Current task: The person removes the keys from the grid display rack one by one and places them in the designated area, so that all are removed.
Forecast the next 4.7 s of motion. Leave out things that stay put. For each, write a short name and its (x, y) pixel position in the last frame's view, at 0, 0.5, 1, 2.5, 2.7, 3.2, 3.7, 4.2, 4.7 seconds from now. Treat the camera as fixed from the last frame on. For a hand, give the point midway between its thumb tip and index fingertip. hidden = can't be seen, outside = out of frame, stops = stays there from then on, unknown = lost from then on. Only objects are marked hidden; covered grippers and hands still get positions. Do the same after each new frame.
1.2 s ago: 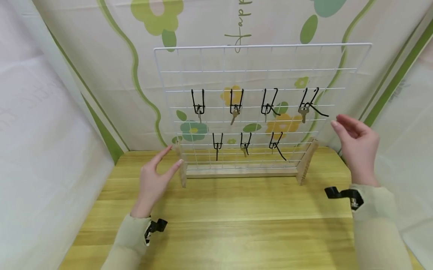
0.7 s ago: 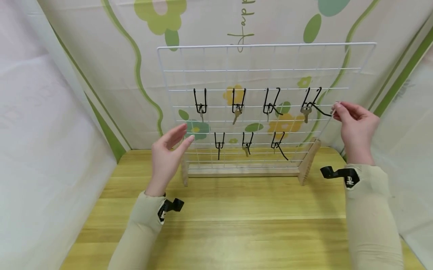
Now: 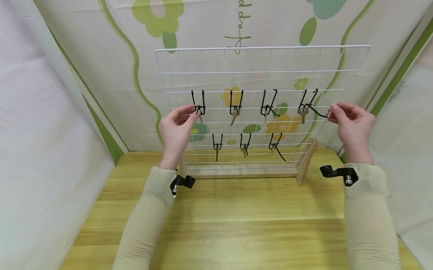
silver key: (200, 116) (202, 116) (201, 116) (193, 136) (193, 148) (194, 173) (195, 189) (193, 205) (197, 206)
left hand: (195, 109) (197, 109) (199, 110) (189, 130) (190, 143) (193, 169) (193, 187) (195, 197) (197, 199)

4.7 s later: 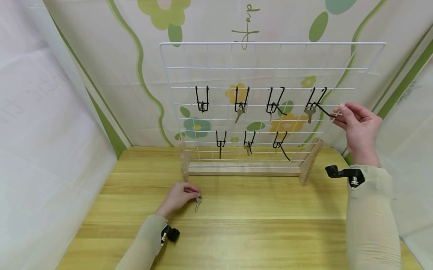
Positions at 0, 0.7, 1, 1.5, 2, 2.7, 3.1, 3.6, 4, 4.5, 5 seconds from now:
left hand: (199, 195) (196, 197) (197, 198) (195, 196) (199, 166) (234, 120) (238, 111) (241, 109) (241, 106) (240, 107) (241, 111)

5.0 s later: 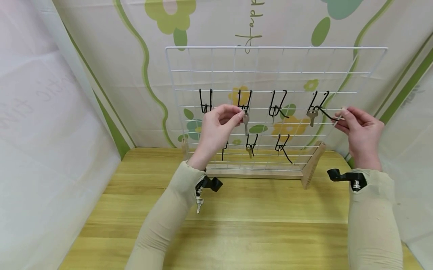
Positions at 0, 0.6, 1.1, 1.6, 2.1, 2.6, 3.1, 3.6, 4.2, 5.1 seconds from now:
silver key: (246, 122) (243, 137) (229, 165) (217, 183) (215, 200) (213, 204) stops
left hand: (244, 113) (241, 129) (225, 160) (214, 180) (213, 193) (212, 198) (213, 199) (212, 197) (209, 175) (259, 145)

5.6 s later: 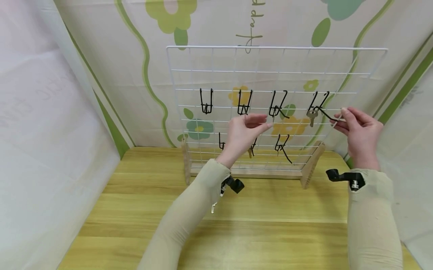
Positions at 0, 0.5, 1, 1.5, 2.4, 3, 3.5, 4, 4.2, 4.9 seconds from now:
silver key: (273, 118) (273, 118) (274, 118) (274, 118) (283, 123) (287, 135) (253, 161) (239, 186) (230, 190) (229, 199)
left hand: (271, 120) (277, 116) (276, 114) (276, 115) (283, 122) (285, 135) (252, 162) (238, 183) (230, 187) (228, 196)

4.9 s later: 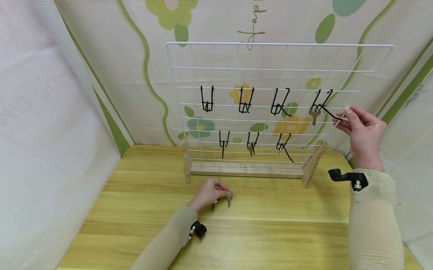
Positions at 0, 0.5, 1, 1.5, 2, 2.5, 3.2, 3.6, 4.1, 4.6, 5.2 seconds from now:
left hand: (229, 195) (228, 197) (228, 198) (232, 201) (230, 200) (244, 187) (308, 138) (319, 115) (321, 111) (325, 108) (327, 111)

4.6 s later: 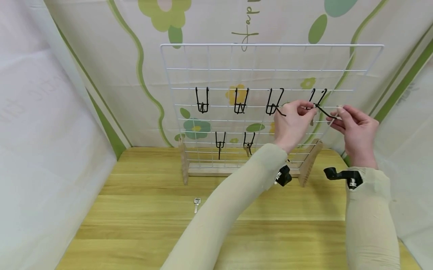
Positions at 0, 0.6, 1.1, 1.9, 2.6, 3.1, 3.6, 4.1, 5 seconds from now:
silver key: (313, 117) (313, 119) (322, 128) (323, 146) (267, 183) (246, 197) (246, 203) stops
left hand: (318, 107) (320, 110) (330, 117) (327, 141) (271, 178) (251, 193) (249, 198) (250, 199) (200, 164)

